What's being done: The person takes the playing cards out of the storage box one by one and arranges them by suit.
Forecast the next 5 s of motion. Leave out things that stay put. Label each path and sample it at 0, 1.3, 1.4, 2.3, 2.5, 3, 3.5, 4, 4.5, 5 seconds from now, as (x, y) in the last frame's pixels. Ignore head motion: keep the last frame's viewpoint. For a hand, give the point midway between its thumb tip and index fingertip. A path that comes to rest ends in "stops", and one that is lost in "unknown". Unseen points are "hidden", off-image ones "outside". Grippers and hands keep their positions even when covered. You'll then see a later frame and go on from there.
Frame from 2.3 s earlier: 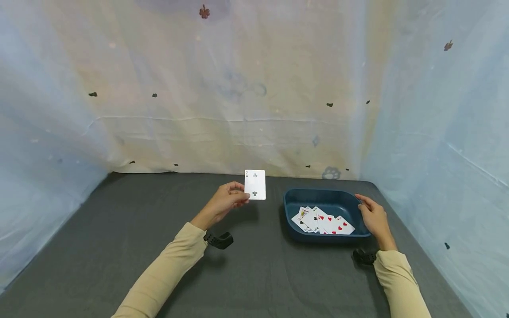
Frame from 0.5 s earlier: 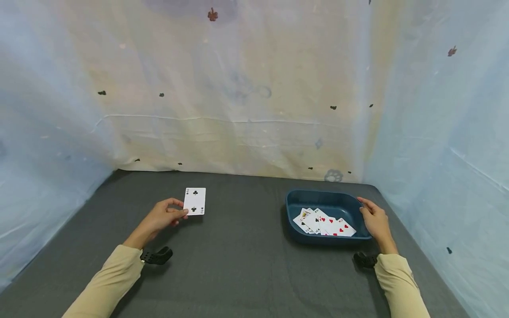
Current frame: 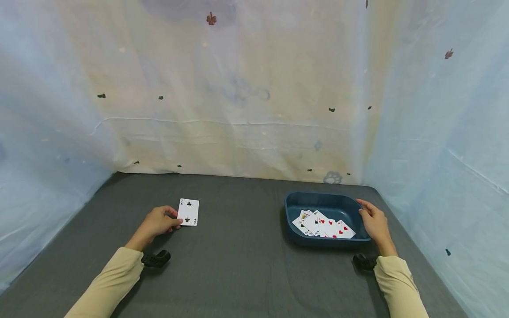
left hand: (175, 221) (191, 207) (197, 205) (240, 200) (248, 199) (268, 194) (287, 192) (306, 196) (316, 202) (324, 208)

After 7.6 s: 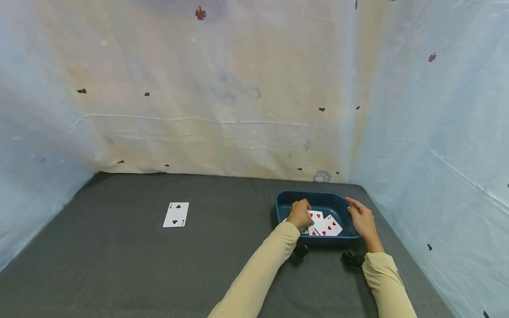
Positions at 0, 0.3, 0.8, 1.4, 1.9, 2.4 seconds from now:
four of hearts playing card: (316, 223) (315, 222) (314, 221) (311, 218) (312, 214) (311, 212)
left hand: (309, 219) (310, 217) (310, 214) (308, 208) (307, 203) (306, 200)

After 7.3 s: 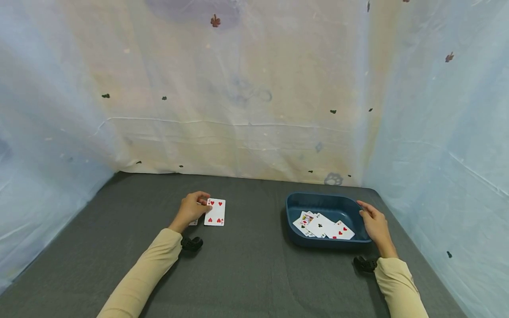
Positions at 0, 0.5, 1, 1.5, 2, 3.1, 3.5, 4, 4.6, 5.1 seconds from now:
left hand: (206, 204) (205, 205) (205, 203) (218, 198) (237, 194) (280, 194) (291, 195) (303, 201) (317, 206) (324, 211)

